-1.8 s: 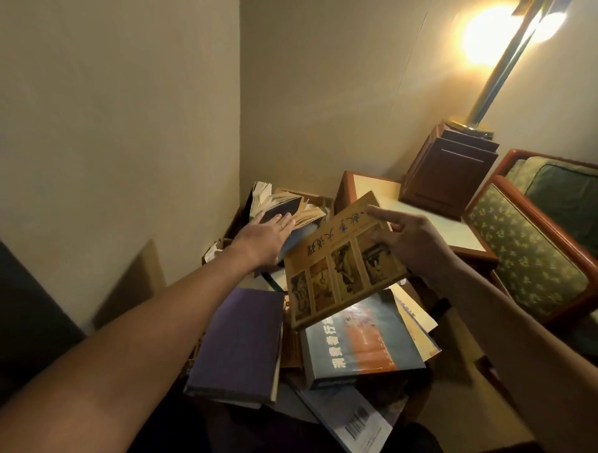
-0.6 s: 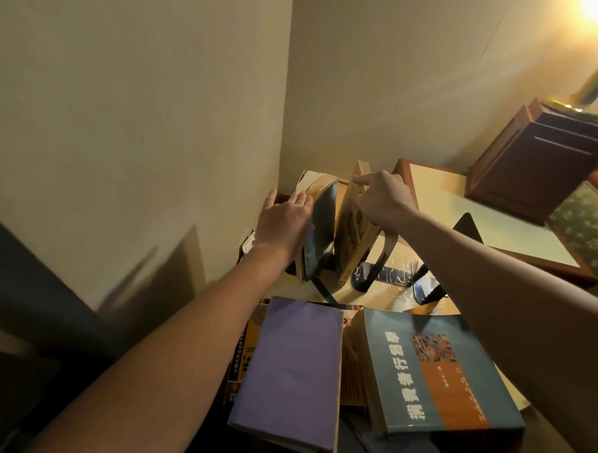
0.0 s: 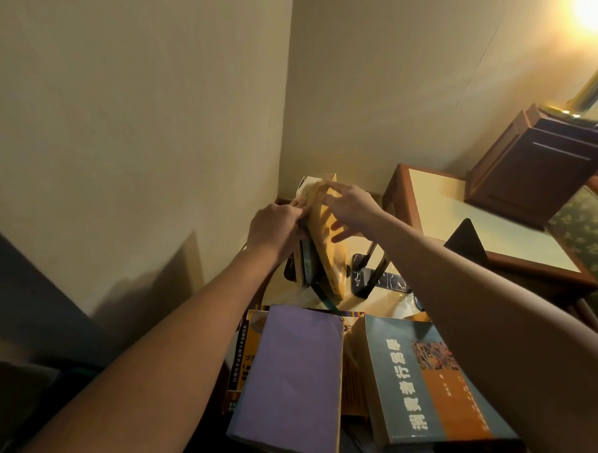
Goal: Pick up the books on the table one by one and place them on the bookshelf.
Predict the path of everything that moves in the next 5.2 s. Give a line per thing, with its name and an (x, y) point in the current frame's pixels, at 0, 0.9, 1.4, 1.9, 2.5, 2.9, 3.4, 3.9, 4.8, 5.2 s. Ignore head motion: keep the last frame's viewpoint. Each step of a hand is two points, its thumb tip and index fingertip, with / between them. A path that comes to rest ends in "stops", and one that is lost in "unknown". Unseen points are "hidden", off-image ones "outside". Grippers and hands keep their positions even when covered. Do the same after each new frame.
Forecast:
small yellow book with dark spine: (420, 318) (420, 318) (420, 318) (420, 318) (420, 318) (420, 318) (420, 318) (442, 324) (495, 326) (463, 331)
thick blue-gray and orange textbook: (430, 381) (430, 381) (430, 381) (430, 381) (430, 381) (430, 381) (432, 382) (427, 374) (422, 377) (438, 390)
left hand: (308, 227)/(308, 204) (309, 230)/(308, 196) (315, 232)/(306, 185) (342, 251)/(319, 211) (313, 379)/(282, 330) (322, 388)/(268, 327) (387, 376)/(351, 314) (478, 400)/(444, 340) (484, 405)/(444, 342) (507, 374)/(493, 329)
right hand: (322, 197)/(325, 179) (313, 204)/(325, 192) (327, 201)/(340, 187) (358, 228)/(363, 215) (437, 378)/(437, 347) (442, 404)/(452, 361) (506, 386)/(507, 366) (507, 391)/(524, 366) outside outside

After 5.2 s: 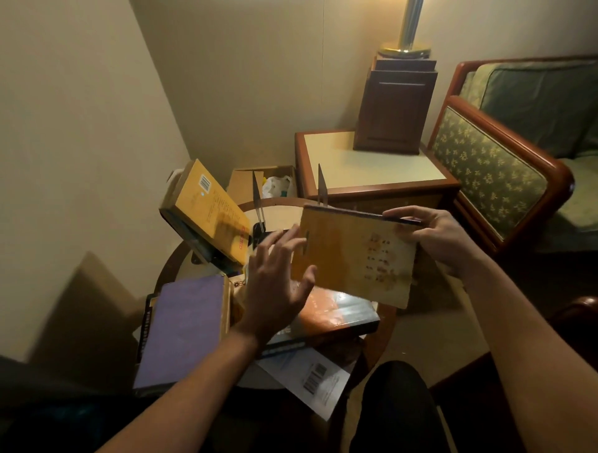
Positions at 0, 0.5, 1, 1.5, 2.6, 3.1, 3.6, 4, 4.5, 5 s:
tan-yellow book with four cover pictures: (211, 212) (211, 212) (211, 212) (211, 212) (211, 212) (204, 206) (207, 211) (223, 208) (252, 183) (244, 212)
small yellow book with dark spine: (355, 255) (298, 313) (294, 282) (301, 232) (321, 268) (237, 203) (228, 205) (235, 162) (270, 102) (216, 142)
left hand: (314, 267)/(304, 240) (298, 277)/(295, 255) (272, 251)/(273, 224) (294, 245)/(294, 223) (324, 285)/(324, 270) (182, 209)/(166, 185) (187, 206)/(165, 187) (214, 199)/(199, 181) (254, 211)/(244, 188) (193, 228)/(192, 201)
right hand: (397, 226)/(386, 216) (313, 261)/(316, 247) (320, 219)/(315, 218) (344, 200)/(326, 200) (352, 256)/(346, 244) (260, 181)/(254, 161) (234, 183)/(224, 170) (244, 133)/(241, 119) (282, 71)/(283, 55) (227, 113)/(225, 95)

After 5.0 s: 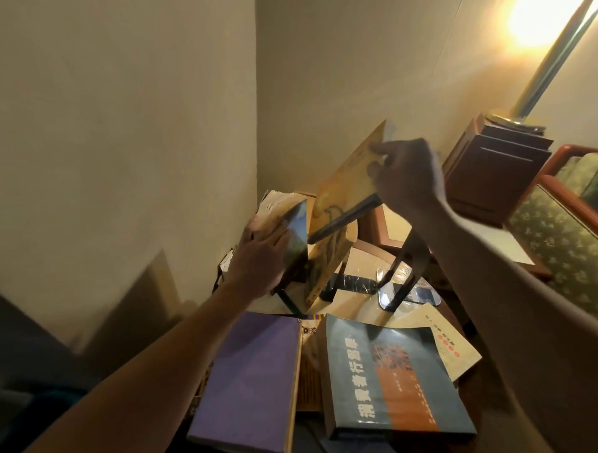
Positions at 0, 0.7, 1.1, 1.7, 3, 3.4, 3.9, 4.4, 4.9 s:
small yellow book with dark spine: (348, 185) (290, 247) (291, 248) (291, 240) (308, 246) stops
cream paperback with red dots: (445, 340) (445, 340) (445, 340) (445, 340) (445, 340) (445, 340) (441, 349) (466, 351) (499, 313)
thick blue-gray and orange textbook: (392, 375) (392, 375) (392, 375) (392, 375) (392, 375) (382, 380) (380, 381) (381, 381) (386, 379)
left hand: (279, 259)/(286, 230) (270, 245)/(268, 218) (276, 251)/(271, 220) (278, 247)/(274, 222) (413, 333)/(403, 293) (417, 361)/(397, 320) (415, 362)/(396, 319) (415, 363)/(399, 320) (396, 333)/(392, 307)
right hand: (375, 160)/(374, 140) (281, 213)/(286, 201) (280, 221)/(283, 203) (315, 211)/(308, 199) (467, 311)/(469, 301) (436, 348)/(458, 333) (439, 364)/(468, 334) (484, 357)/(487, 348) (547, 317)/(538, 295)

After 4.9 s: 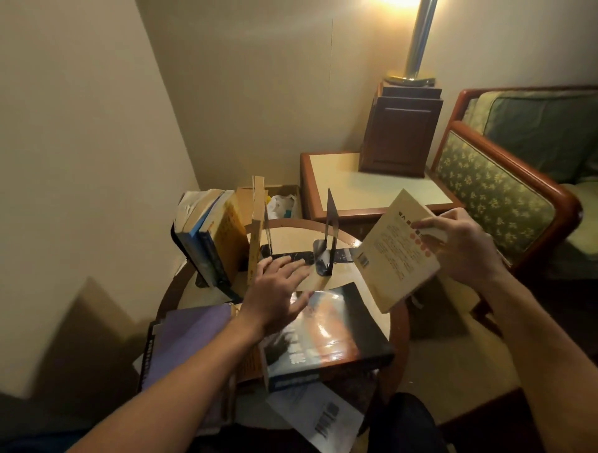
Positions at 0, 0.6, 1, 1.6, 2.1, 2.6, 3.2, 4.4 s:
small yellow book with dark spine: (225, 235) (225, 235) (225, 235) (225, 235) (225, 235) (209, 233) (202, 235) (202, 235)
cream paperback with red dots: (397, 250) (307, 278) (304, 275) (292, 273) (233, 188) (222, 218) (210, 247) (218, 242)
left hand: (311, 290)/(310, 269) (208, 250)/(205, 226) (289, 241)/(284, 217) (263, 237)/(261, 216) (208, 245)/(212, 217) (195, 243)/(197, 210) (182, 241)/(190, 209) (201, 243)/(202, 211)
right hand: (425, 242)/(417, 226) (332, 253)/(317, 230) (330, 252)/(316, 216) (310, 243)/(287, 224) (261, 158)/(253, 129) (230, 199)/(225, 189) (197, 227)/(206, 202) (238, 226)/(245, 185)

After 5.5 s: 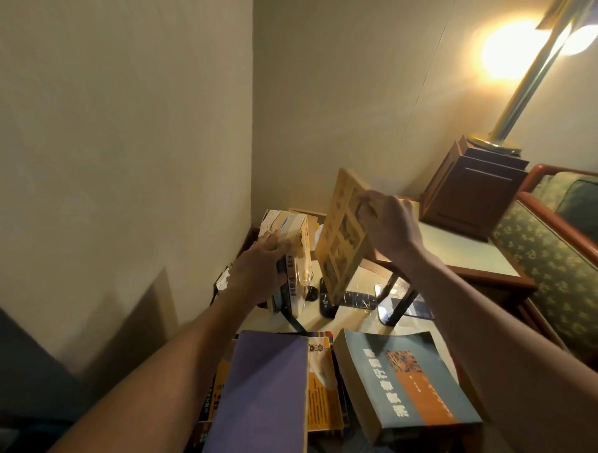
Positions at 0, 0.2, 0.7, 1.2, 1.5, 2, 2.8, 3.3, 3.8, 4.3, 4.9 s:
tan-yellow book with four cover pictures: (343, 235) (376, 174) (372, 239) (348, 260) (355, 264) stops
thick blue-gray and orange textbook: (406, 381) (406, 381) (406, 381) (406, 381) (406, 381) (406, 381) (409, 382) (414, 379) (430, 378) (454, 433) (488, 434)
left hand: (286, 271)/(290, 236) (285, 270)/(291, 235) (280, 269)/(290, 235) (282, 266)/(290, 233) (294, 265)/(297, 234) (302, 297)/(301, 258) (388, 403)/(359, 356) (402, 396)/(385, 356) (428, 336)/(416, 300) (477, 385)/(459, 331) (489, 397)/(476, 380)
right hand: (367, 200)/(356, 198) (421, 141)/(409, 137) (396, 214)/(386, 210) (343, 259)/(367, 220) (341, 267)/(373, 230) (358, 299)/(392, 259) (431, 411)/(431, 387) (438, 403)/(435, 386) (444, 382)/(429, 353) (461, 383)/(451, 336) (518, 386)/(504, 338)

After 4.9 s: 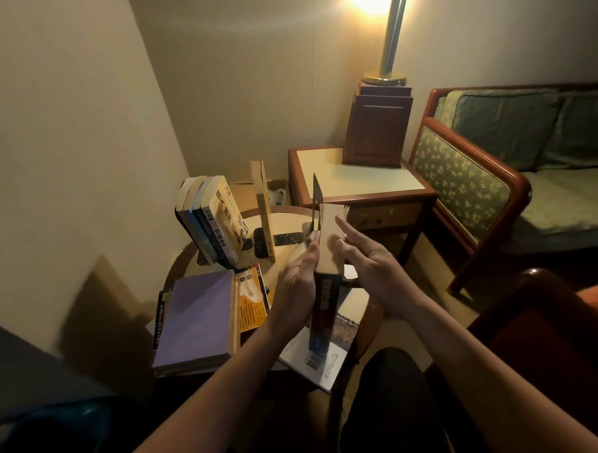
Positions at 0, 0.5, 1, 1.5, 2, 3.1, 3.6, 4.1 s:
thick blue-gray and orange textbook: (327, 276) (364, 263) (357, 256) (338, 149) (271, 100) (223, 200) (220, 213) (211, 212)
left hand: (320, 250)/(326, 249) (358, 279)/(351, 262) (277, 230)/(268, 213) (218, 202)/(205, 177) (217, 225)/(207, 190) (209, 224)/(201, 186) (208, 222)/(200, 186) (195, 252)/(180, 223)
right hand: (341, 240)/(337, 214) (370, 243)/(364, 225) (370, 228)/(362, 199) (362, 132)/(360, 96) (291, 87)/(290, 74) (216, 174)/(211, 162) (205, 182)/(212, 179) (222, 239)/(225, 221)

